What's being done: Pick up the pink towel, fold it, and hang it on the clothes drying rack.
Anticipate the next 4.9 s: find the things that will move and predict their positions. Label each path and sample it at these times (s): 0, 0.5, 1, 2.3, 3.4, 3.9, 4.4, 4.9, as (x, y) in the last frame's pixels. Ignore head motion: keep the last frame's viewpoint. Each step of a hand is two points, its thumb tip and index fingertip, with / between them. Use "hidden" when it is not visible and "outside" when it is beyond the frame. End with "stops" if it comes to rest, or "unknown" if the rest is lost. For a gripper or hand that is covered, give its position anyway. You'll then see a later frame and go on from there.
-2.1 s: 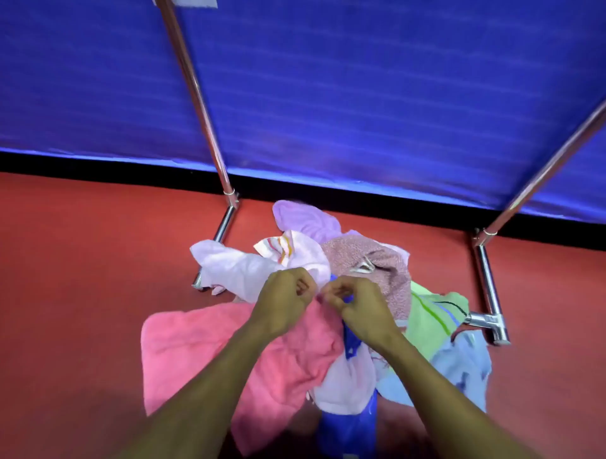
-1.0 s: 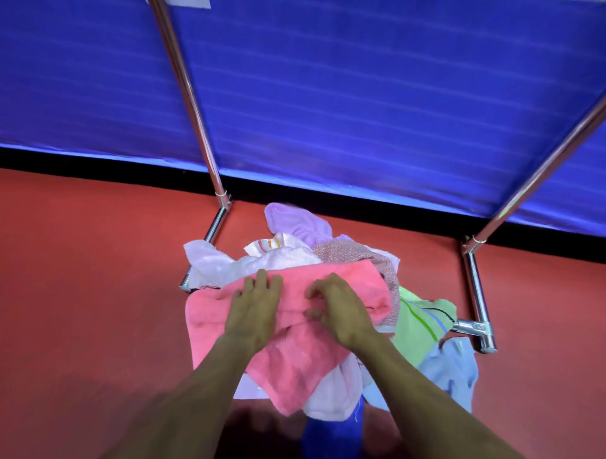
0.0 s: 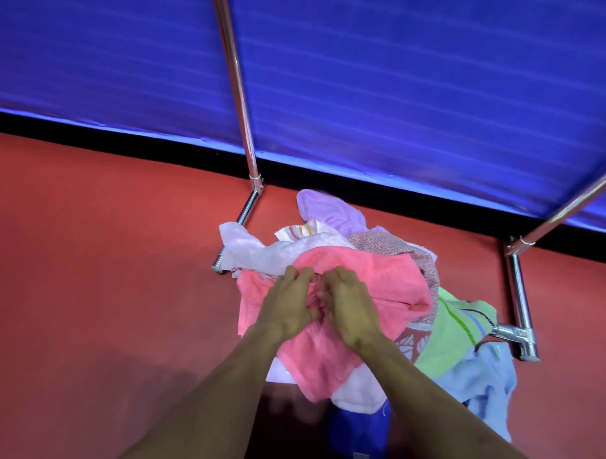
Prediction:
pink towel: (327, 326) (364, 351) (513, 347) outside (550, 315) (577, 314) (586, 405) hidden
left hand: (318, 309)/(316, 281) (356, 200)/(358, 205) (404, 59)/(458, 35) (495, 56)/(486, 55) (388, 144)/(355, 136) (321, 20)/(295, 43) outside outside
right hand: (330, 298)/(322, 295) (392, 192)/(398, 189) (558, 55)/(571, 52) outside/(535, 0) outside outside outside outside

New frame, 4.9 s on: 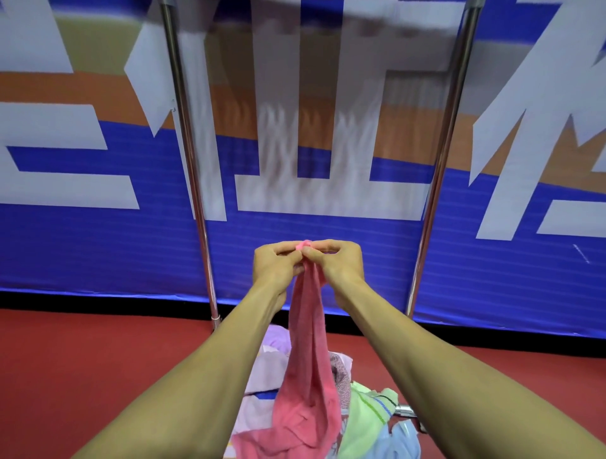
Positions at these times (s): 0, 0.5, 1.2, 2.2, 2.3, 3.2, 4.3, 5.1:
pink towel: (307, 369) (304, 367) (308, 345) (295, 231) (300, 243) (301, 334) (290, 340) (312, 273)
left hand: (306, 248)/(309, 246) (295, 256)/(304, 248) (259, 231)/(262, 230) (232, 40)/(235, 38) (239, 73)/(242, 74) (273, 251)/(270, 258) (290, 251)/(292, 248) (307, 102)/(304, 104)
right hand: (302, 248)/(303, 248) (315, 272)/(313, 268) (338, 231)/(341, 239) (364, 41)/(368, 53) (363, 78)/(364, 88) (326, 254)/(339, 266) (304, 256)/(313, 259) (335, 91)/(341, 89)

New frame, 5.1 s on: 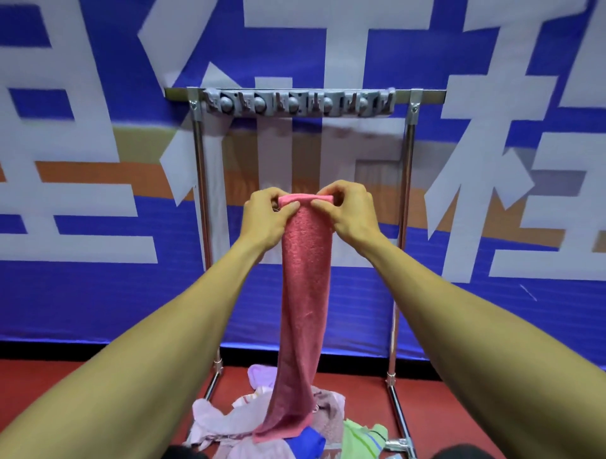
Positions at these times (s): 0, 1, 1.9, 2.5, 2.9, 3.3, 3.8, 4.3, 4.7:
pink towel: (303, 317) (303, 315) (296, 353) (299, 354) (297, 327) (271, 262) (241, 191) (216, 177) (222, 188)
left hand: (297, 203)/(295, 203) (302, 251)/(305, 270) (287, 307)/(289, 312) (297, 299)/(298, 309) (285, 285)/(288, 308) (246, 218)/(260, 225) (209, 137)/(214, 138) (195, 88)/(200, 88) (208, 117)/(212, 125)
right hand: (314, 198)/(318, 196) (296, 234)/(304, 246) (295, 298)/(293, 309) (289, 319)/(292, 327) (297, 300)/(300, 312) (265, 228)/(268, 238) (231, 138)/(219, 137) (215, 94)/(207, 92) (216, 105)/(208, 121)

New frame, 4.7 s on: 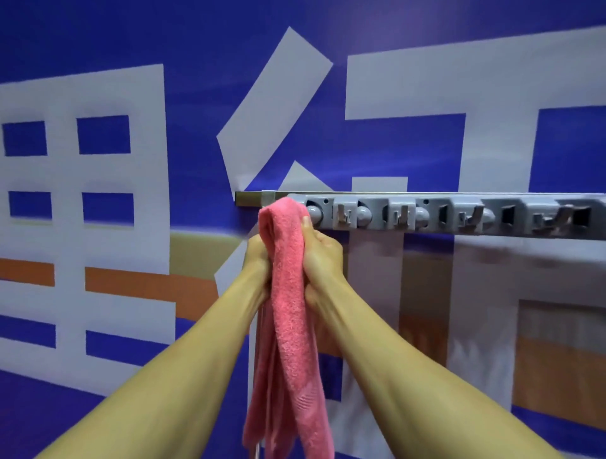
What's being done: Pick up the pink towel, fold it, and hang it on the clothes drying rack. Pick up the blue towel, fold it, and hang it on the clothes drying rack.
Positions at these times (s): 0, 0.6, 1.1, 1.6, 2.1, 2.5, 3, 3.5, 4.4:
pink towel: (289, 322) (292, 379) stops
left hand: (284, 230)/(290, 246) (275, 312)/(281, 322) outside outside outside outside outside outside outside
right hand: (298, 216)/(284, 237) (299, 290)/(305, 298) outside outside outside outside outside outside outside

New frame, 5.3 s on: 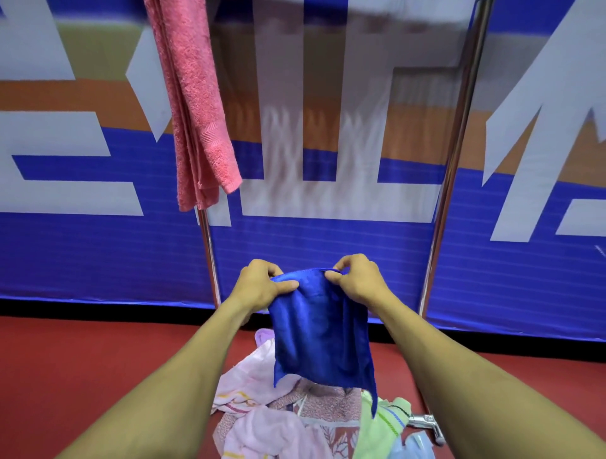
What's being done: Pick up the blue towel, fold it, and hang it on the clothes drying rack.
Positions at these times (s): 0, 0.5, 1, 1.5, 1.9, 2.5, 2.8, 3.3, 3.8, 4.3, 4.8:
dark blue towel: (320, 326) (295, 334) (317, 329) (293, 335) (305, 335) (297, 326) (302, 319) (288, 323) (298, 321) (312, 348) (293, 323)
left hand: (294, 285)/(280, 291) (274, 268)/(267, 278) (295, 277)/(297, 266) (297, 268)/(297, 264) (295, 270)/(294, 264) (264, 272)/(267, 274) (260, 268)/(264, 272) (249, 262)/(253, 266) (257, 266)/(259, 274) (299, 268)/(301, 270) (292, 271)/(299, 261)
right hand: (328, 273)/(337, 279) (323, 289)/(320, 276) (313, 279)/(301, 259) (303, 265)/(309, 274) (295, 269)/(306, 275) (342, 285)/(345, 282) (338, 274)/(335, 268) (331, 272)/(338, 273) (333, 278)/(334, 273) (304, 270)/(314, 266) (328, 264)/(319, 249)

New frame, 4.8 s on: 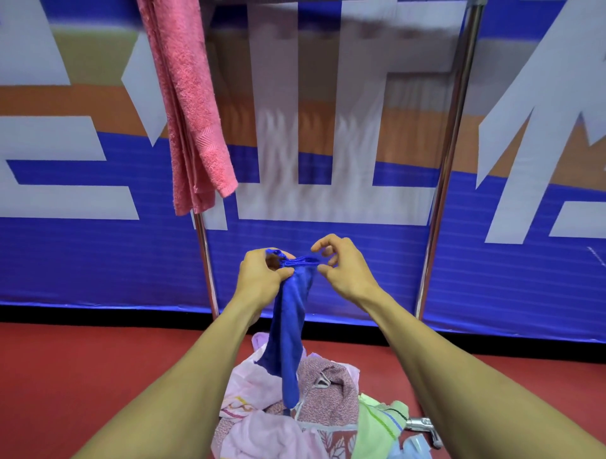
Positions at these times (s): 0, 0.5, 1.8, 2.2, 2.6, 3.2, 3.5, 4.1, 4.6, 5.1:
dark blue towel: (289, 326) (299, 320) (306, 320) (322, 313) (304, 294) (297, 269) (273, 172) outside (226, 7) (228, 20)
left hand: (288, 274)/(295, 264) (276, 265)/(284, 256) (288, 252)/(265, 257) (300, 273)/(306, 257) (280, 263)/(276, 277) (273, 235)/(288, 248) (229, 121)/(252, 139) outside outside (228, 72)/(236, 69)
right hand: (323, 267)/(314, 252) (312, 264)/(314, 265) (301, 267)/(311, 273) (308, 285)/(297, 277) (312, 280)/(325, 292) (301, 238)/(293, 261) (290, 152)/(289, 175) outside outside (248, 36)/(248, 66)

